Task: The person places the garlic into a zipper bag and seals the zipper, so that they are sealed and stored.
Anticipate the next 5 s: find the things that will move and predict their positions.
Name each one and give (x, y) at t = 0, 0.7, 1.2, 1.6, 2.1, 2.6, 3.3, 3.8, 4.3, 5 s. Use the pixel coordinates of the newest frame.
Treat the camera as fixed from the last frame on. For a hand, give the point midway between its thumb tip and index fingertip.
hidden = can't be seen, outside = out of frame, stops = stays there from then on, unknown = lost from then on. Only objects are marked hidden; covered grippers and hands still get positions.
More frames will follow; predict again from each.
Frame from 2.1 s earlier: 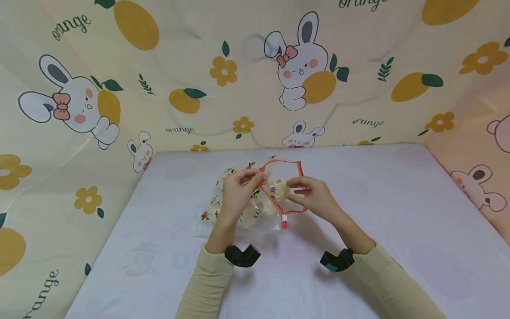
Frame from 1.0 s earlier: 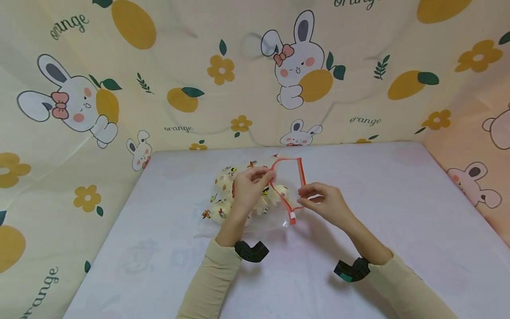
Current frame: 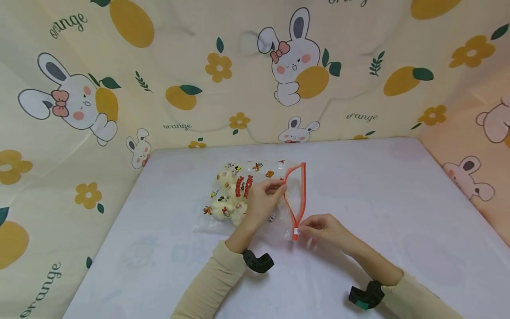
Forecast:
left hand: (291, 185) (287, 211) (294, 249) (300, 253) (302, 246) (304, 244) (304, 246) (303, 245) (303, 244) (302, 237)
right hand: (304, 231) (300, 239) (300, 243) (301, 241) (303, 242) (304, 244) (303, 243) (302, 242) (300, 240) (298, 232)

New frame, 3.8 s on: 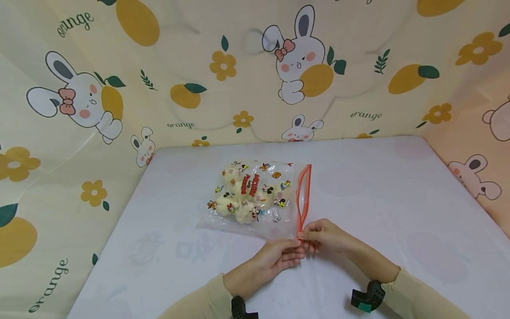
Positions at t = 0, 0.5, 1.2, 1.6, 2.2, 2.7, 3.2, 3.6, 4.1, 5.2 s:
left hand: (307, 243) (307, 242) (306, 235) stops
right hand: (306, 240) (304, 238) (302, 230) (302, 227) (303, 225) (303, 224) (303, 222) (303, 220) (303, 219) (303, 216)

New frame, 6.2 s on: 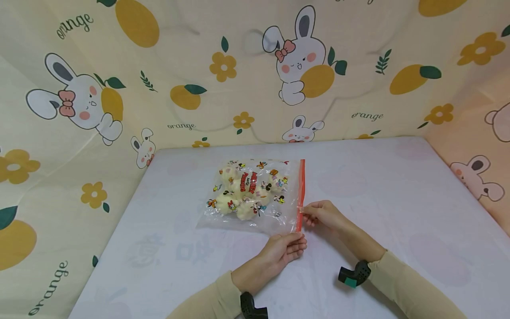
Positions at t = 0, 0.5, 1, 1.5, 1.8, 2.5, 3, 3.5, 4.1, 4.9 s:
right hand: (304, 214) (304, 212) (305, 211) (306, 213) (304, 216) (304, 212) (304, 209) (304, 207) (304, 201) (303, 195)

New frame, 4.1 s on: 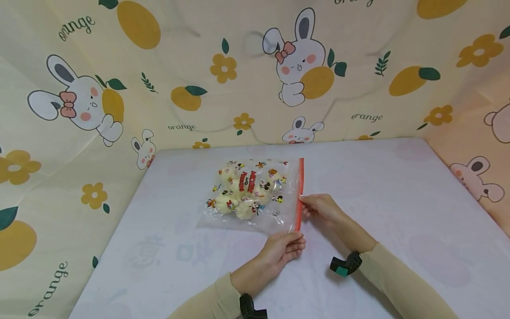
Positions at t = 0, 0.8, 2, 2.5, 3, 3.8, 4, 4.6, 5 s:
right hand: (304, 202) (303, 196) (304, 191) (304, 189) (303, 187) (304, 182) (304, 182) (304, 179) (304, 177)

